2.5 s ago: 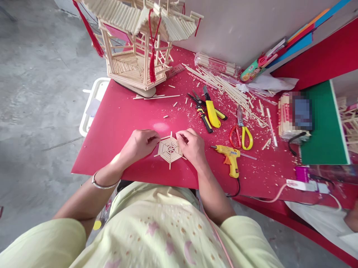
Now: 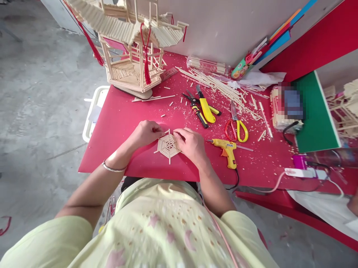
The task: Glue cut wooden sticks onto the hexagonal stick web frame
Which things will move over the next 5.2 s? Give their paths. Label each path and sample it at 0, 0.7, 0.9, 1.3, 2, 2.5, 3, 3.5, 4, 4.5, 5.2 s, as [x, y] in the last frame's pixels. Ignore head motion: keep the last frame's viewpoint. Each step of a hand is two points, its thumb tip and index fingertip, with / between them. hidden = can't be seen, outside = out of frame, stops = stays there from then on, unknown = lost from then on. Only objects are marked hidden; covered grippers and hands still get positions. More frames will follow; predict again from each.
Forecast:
short wooden stick: [165, 132] [166, 132] [165, 132] [162, 119] [162, 116] [160, 114] [170, 108] [177, 108] [180, 98] hidden hidden
black and yellow cutting pliers: [199, 108] [199, 108] [199, 108] [199, 108] [199, 108] [198, 105] [182, 116] [186, 118] [186, 115] [190, 113] [189, 110]
yellow utility knife: [205, 107] [205, 107] [205, 107] [205, 106] [218, 99] [221, 104] stops
left hand: [164, 133]/[161, 136] [165, 134]/[160, 136] [165, 133]/[160, 135] [166, 121]/[161, 126] [165, 119]/[162, 121] [162, 116]/[161, 119] [176, 108]/[171, 107] [182, 109]/[176, 109] [183, 101]/[178, 101] [194, 87]/[184, 95] [187, 88]/[182, 95]
right hand: [176, 133]/[172, 132] [177, 132]/[174, 132] [191, 126]/[187, 125] [205, 109]/[208, 106] [215, 103]/[219, 99] [203, 115]/[211, 103] [183, 132]/[185, 116] [185, 134]/[189, 116] [182, 130]/[181, 120] [183, 126]/[183, 122] [183, 124]/[183, 122]

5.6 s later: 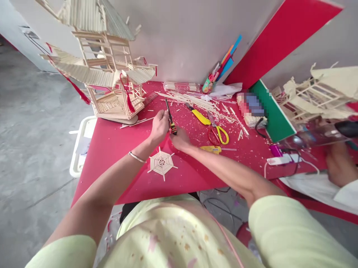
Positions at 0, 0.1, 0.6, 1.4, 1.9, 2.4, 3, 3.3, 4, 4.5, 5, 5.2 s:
short wooden stick: hidden [167, 108] [160, 120] [158, 143] [158, 145] [157, 146] [157, 139] [152, 132] [147, 126] [148, 129] [151, 127] [153, 126]
black and yellow cutting pliers: [172, 127] [176, 123] [184, 128] [173, 125] [170, 125] [170, 125] [169, 125] [170, 126] [166, 134] [158, 137] [160, 137] [166, 130]
left hand: [169, 107]/[166, 116] [165, 106]/[164, 115] [161, 124]/[158, 127] [157, 146]/[156, 148] [155, 147]/[156, 149] [155, 148]/[157, 150] [158, 143]/[158, 141] [155, 135]/[155, 135] [150, 129]/[150, 126] [150, 129]/[150, 127] [153, 130]/[153, 129] [154, 130]/[154, 128]
right hand: [172, 135]/[172, 134] [171, 134]/[172, 134] [177, 136]/[179, 142] [168, 134]/[180, 122] [168, 135]/[165, 131] [163, 142]/[160, 145] [169, 132]/[174, 124] [169, 135]/[179, 126] [170, 150]/[171, 131] [164, 150]/[166, 131] [164, 147]/[165, 140] [167, 140]/[169, 133]

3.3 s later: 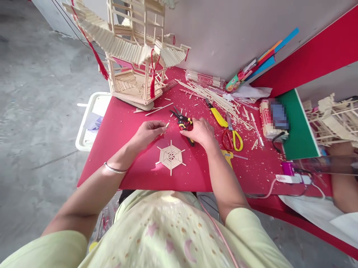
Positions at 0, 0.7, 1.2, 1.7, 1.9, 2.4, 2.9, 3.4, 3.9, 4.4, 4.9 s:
short wooden stick: [167, 126] [164, 119] [165, 123] [168, 121] [170, 120] [167, 118] [166, 119] [168, 121] [165, 118] stops
black and yellow cutting pliers: [185, 122] [182, 131] [173, 133] [176, 134] [183, 128] [184, 127] [188, 120] stops
scissors with red and yellow handles: [232, 136] [232, 136] [232, 136] [232, 136] [232, 136] [232, 136] [232, 136] [235, 133] [257, 121] [176, 130] [175, 131]
left hand: [169, 130]/[168, 129] [168, 123]/[166, 120] [167, 123]/[166, 121] [169, 125]/[170, 123] [171, 124]/[170, 123] [170, 122]/[168, 120] [169, 122]/[167, 119] [172, 123]/[169, 121] [171, 121]/[166, 117] [166, 119]/[165, 116] [164, 121]/[166, 118]
right hand: [181, 131]/[192, 123] [182, 149]/[186, 128] [175, 147]/[180, 127] [176, 144]/[178, 136] [181, 137]/[183, 130] [183, 138]/[188, 120] [183, 125]/[195, 113] [230, 135]/[242, 126] [241, 120]/[255, 116] [169, 136]/[177, 122] [167, 135]/[175, 126]

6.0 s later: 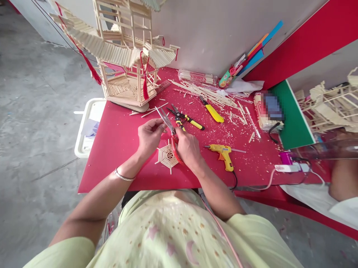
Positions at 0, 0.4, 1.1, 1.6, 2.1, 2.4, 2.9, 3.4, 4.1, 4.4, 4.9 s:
short wooden stick: [166, 124] [165, 122] [168, 126] [174, 136] [168, 127] [168, 127] [168, 128] [168, 128] [166, 125] [166, 128] [167, 134]
scissors with red and yellow handles: [174, 134] [181, 129] [184, 129] [190, 129] [185, 134] [180, 138] [176, 138] [175, 137] [189, 126] [230, 122] [231, 128]
left hand: [167, 124]/[167, 122] [168, 124]/[165, 121] [170, 126]/[166, 126] [175, 137]/[172, 137] [171, 130]/[168, 130] [170, 128]/[166, 128] [170, 128]/[168, 126] [171, 128]/[168, 125] [170, 128]/[167, 125] [169, 132]/[166, 130] [169, 139]/[168, 136]
right hand: [176, 136]/[174, 132] [181, 133]/[180, 130] [170, 132]/[175, 124] [177, 132]/[180, 124] [178, 137]/[180, 131] [171, 143]/[177, 134] [167, 141]/[174, 133] [177, 142]/[174, 136] [189, 128]/[190, 128] [226, 124]/[232, 121] [210, 129]/[208, 125]

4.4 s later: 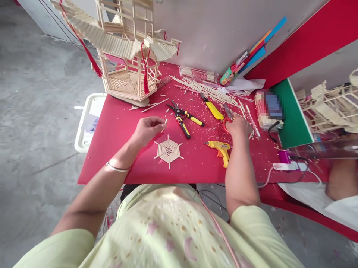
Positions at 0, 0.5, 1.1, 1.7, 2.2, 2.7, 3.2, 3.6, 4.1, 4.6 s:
short wooden stick: [166, 123] [167, 129] [166, 136] [165, 138] [165, 139] [166, 137] [170, 133] [166, 129] [164, 138] [163, 140]
left hand: [169, 126]/[166, 125] [169, 134]/[167, 131] [167, 137]/[167, 138] [163, 139]/[162, 141] [162, 139]/[162, 141] [164, 138]/[162, 140] [171, 135]/[168, 135] [169, 129]/[165, 128] [160, 140]/[159, 140] [155, 142]/[155, 145]
right hand: [226, 121]/[232, 119] [209, 124]/[208, 121] [169, 134]/[166, 134] [173, 135]/[168, 133] [173, 136]/[168, 135] [171, 135]/[168, 134] [173, 131]/[170, 131] [168, 136]/[168, 136] [170, 135]/[168, 138] [171, 135]/[167, 135]

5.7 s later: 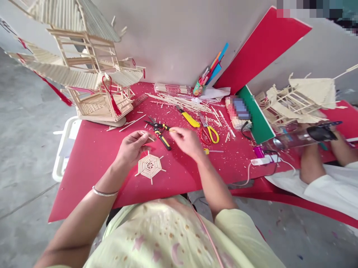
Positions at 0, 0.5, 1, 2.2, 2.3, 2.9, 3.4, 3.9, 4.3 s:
short wooden stick: [150, 138] [143, 133] [145, 133] [145, 132] [147, 134] [152, 137] [144, 130] stops
black and yellow cutting pliers: [159, 129] [159, 129] [159, 129] [159, 129] [159, 129] [159, 129] [158, 129] [167, 121] [162, 125]
scissors with red and yellow handles: [208, 132] [207, 127] [168, 141] [163, 138] [163, 136] [176, 120] [187, 123] stops
left hand: [150, 136]/[148, 137] [146, 135]/[146, 133] [147, 134]/[147, 133] [148, 131]/[146, 134] [150, 132]/[147, 134] [154, 141]/[152, 143] [148, 133]/[145, 136] [145, 132]/[143, 129] [148, 131]/[146, 128]
right hand: [173, 134]/[171, 130] [207, 132]/[213, 123] [165, 147]/[171, 131] [154, 142]/[156, 134] [152, 139]/[155, 130] [169, 124]/[172, 121] [168, 135]/[171, 120] [172, 129]/[162, 131] [161, 131]/[162, 133]

